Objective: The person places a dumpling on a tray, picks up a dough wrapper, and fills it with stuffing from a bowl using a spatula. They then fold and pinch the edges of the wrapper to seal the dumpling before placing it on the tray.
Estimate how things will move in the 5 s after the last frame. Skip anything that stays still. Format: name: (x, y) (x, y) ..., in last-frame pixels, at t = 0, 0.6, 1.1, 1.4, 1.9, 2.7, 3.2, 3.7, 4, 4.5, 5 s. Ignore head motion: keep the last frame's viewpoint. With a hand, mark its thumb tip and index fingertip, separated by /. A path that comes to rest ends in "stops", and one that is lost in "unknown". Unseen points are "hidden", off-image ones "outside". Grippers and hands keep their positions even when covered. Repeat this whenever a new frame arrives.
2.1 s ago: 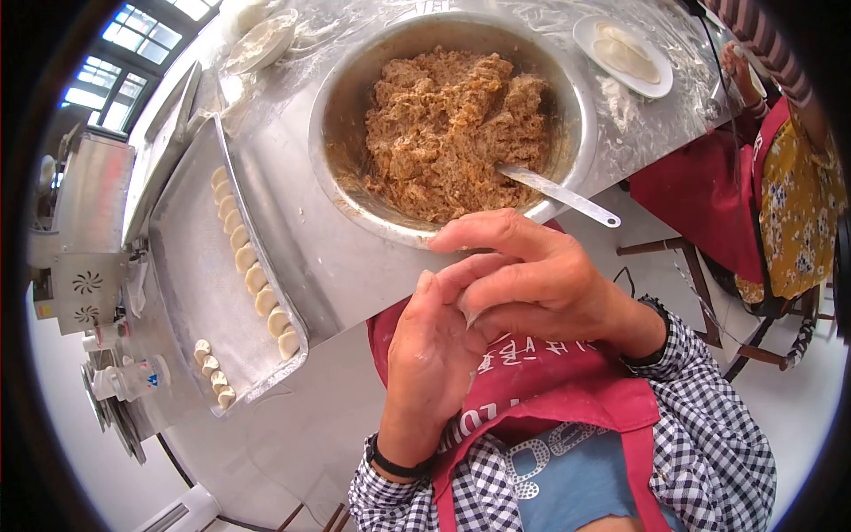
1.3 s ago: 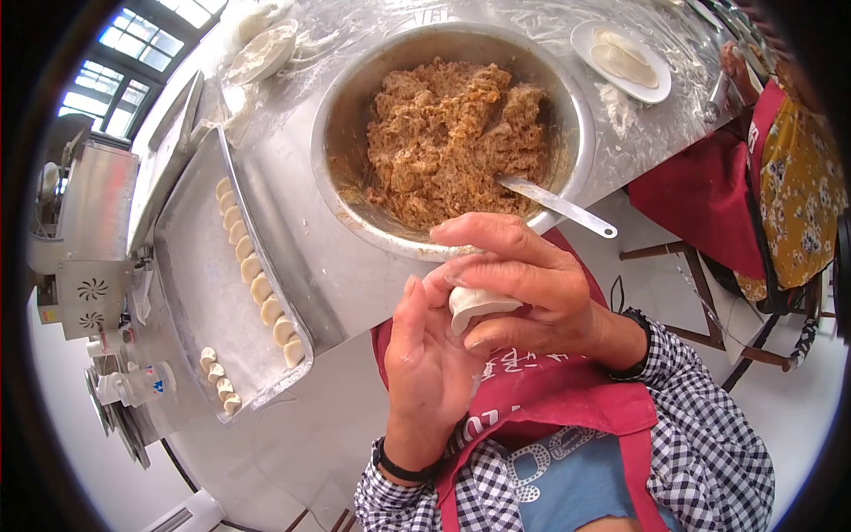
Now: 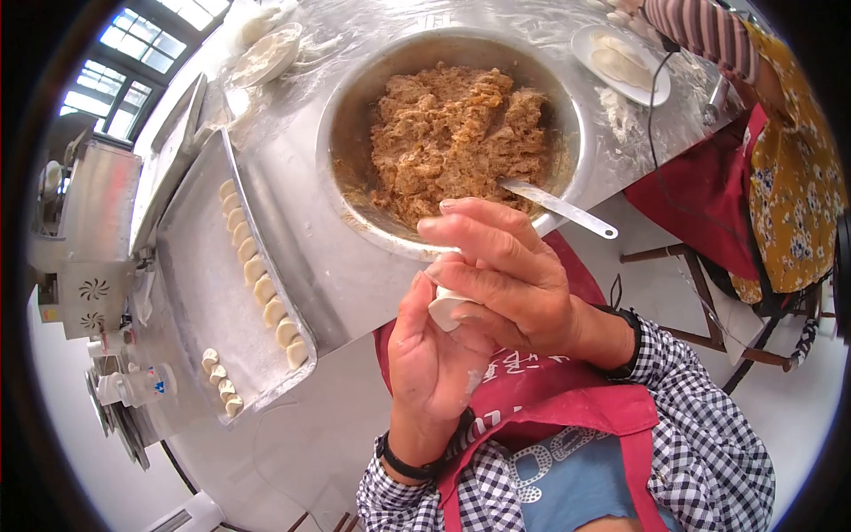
folded white dumpling: (451, 307) (312, 354) (135, 308) (155, 208) (229, 175) (231, 177) (224, 174) stops
round dough wrapper: hidden hidden hidden hidden hidden hidden hidden (624, 47) (618, 46) (638, 54) (428, 248)
left hand: (413, 278)/(458, 244) (300, 368)/(291, 322) (132, 299)/(136, 281) (156, 200)/(159, 193) (225, 175)/(226, 166) (227, 175)/(232, 165) (166, 226)/(176, 209) (317, 389)/(326, 357) (343, 367)/(347, 341) (393, 312)/(405, 281) (349, 257)/(403, 218)
right hand: (452, 313)/(451, 265) (443, 333)/(423, 310) (483, 332)/(470, 323) (530, 350)/(524, 328) (541, 340)/(539, 311) (524, 329)/(523, 304) (730, 164)/(702, 157) (631, 55)/(633, 48) (624, 55)/(625, 51) (655, 39)/(649, 38) (598, 163)/(589, 127)

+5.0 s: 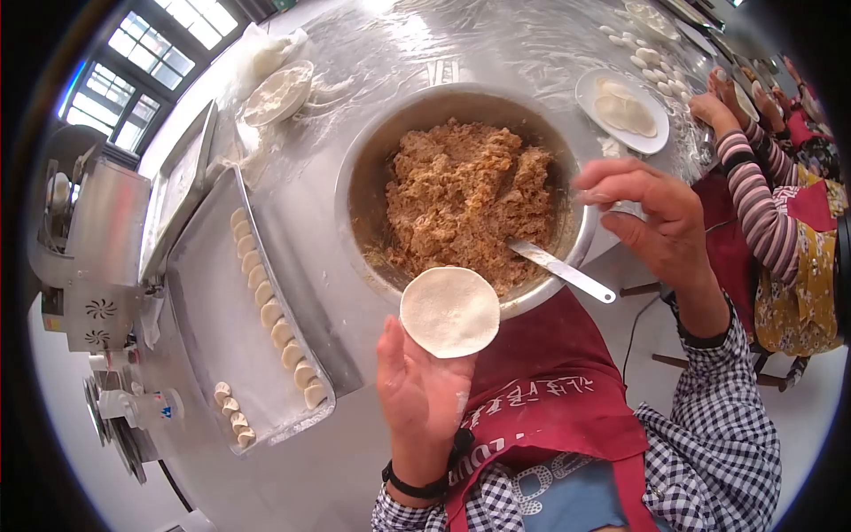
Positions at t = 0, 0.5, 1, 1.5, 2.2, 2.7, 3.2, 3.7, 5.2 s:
round dough wrapper: (449, 311) (444, 360) (445, 360) (446, 357) (448, 357) (475, 349) (482, 348) (483, 349) (493, 349)
flat metal spatula: (564, 271) (556, 251) (533, 234) (548, 245) (523, 241) (545, 249) (531, 345) (539, 341) (564, 322)
left hand: (378, 320)/(425, 281) (425, 353)/(424, 329) (428, 354)/(426, 329) (432, 351)/(429, 326) (432, 351)/(431, 328) (439, 334)/(459, 310) (438, 330)/(469, 305) (439, 331)/(471, 305) (452, 330)/(481, 308)
right hand: (603, 238)/(597, 209) (560, 264)/(558, 252) (548, 232)/(541, 223) (556, 237)/(548, 231) (543, 227)/(532, 223) (561, 228)/(552, 228) (576, 357)/(574, 348) (586, 366)/(587, 354) (615, 329)/(615, 313)

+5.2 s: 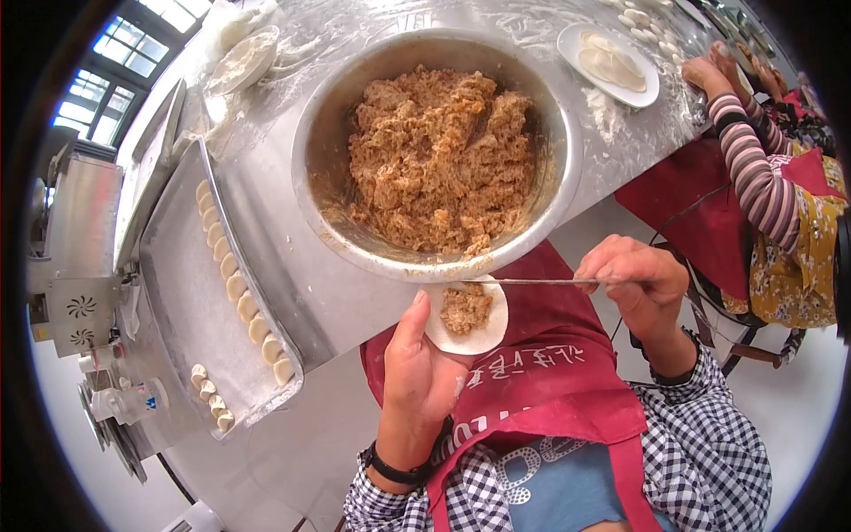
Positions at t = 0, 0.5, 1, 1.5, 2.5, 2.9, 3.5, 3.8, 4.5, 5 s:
round dough wrapper: (465, 314) (458, 313) (458, 311) (438, 315) (446, 313) (440, 317) (452, 338) (451, 335) (451, 332) (440, 329)
flat metal spatula: (545, 282) (552, 288) (545, 248) (505, 325) (516, 304) (516, 316) (517, 316) (511, 303) (510, 305) (563, 241)
left hand: (418, 293)/(452, 267) (412, 294)/(443, 269) (410, 291)/(440, 266) (396, 299)/(429, 274) (396, 295)/(427, 266) (392, 299)/(423, 272) (407, 310)/(442, 293) (413, 307)/(450, 295) (412, 306)/(449, 294) (402, 307)/(434, 291)
right hand: (606, 291)/(605, 272) (607, 307)/(611, 297) (596, 256)/(594, 241) (558, 350)/(558, 345) (570, 333)/(574, 323) (570, 352)/(574, 346) (574, 289)/(568, 283) (571, 270)/(562, 261) (562, 273)/(550, 264) (617, 217)/(608, 204)

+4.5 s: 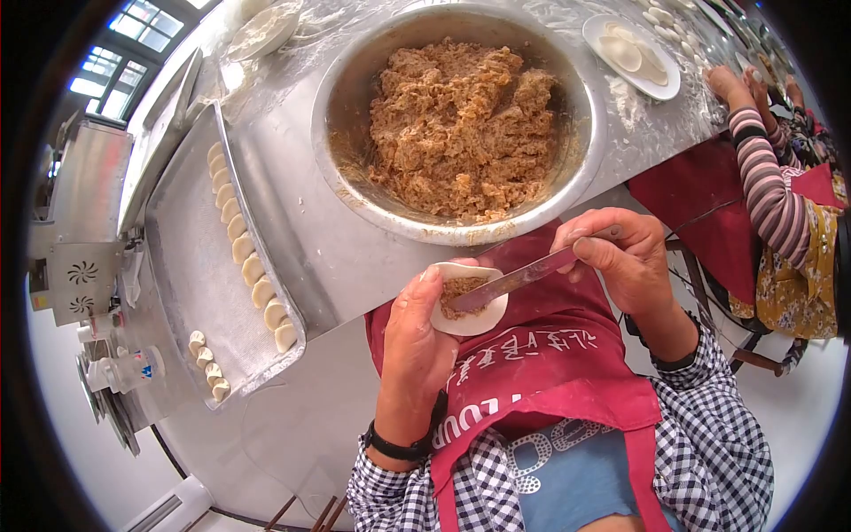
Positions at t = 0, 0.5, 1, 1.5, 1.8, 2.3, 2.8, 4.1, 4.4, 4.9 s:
round dough wrapper: (467, 299) (455, 296) (460, 299) (481, 306) (486, 306) (454, 306) (452, 312) (454, 308) (451, 306) (458, 312)
flat metal spatula: (532, 271) (590, 208) (576, 184) stops
left hand: (429, 268)/(467, 261) (417, 270)/(451, 257) (418, 275)/(453, 249) (465, 301)/(484, 257) (514, 332)/(496, 266) (481, 317)/(465, 267) (488, 311)/(459, 265) (480, 315)/(451, 263) (478, 309)/(446, 253) (482, 313)/(460, 262)
right hand: (585, 243)/(574, 233) (642, 190)/(634, 176) (599, 224)/(610, 207) (516, 315)/(524, 296) (495, 318)/(505, 293) (490, 309)/(500, 275) (484, 309)/(500, 288) (473, 302)/(484, 280) (471, 310)/(481, 290) (475, 313)/(481, 288)

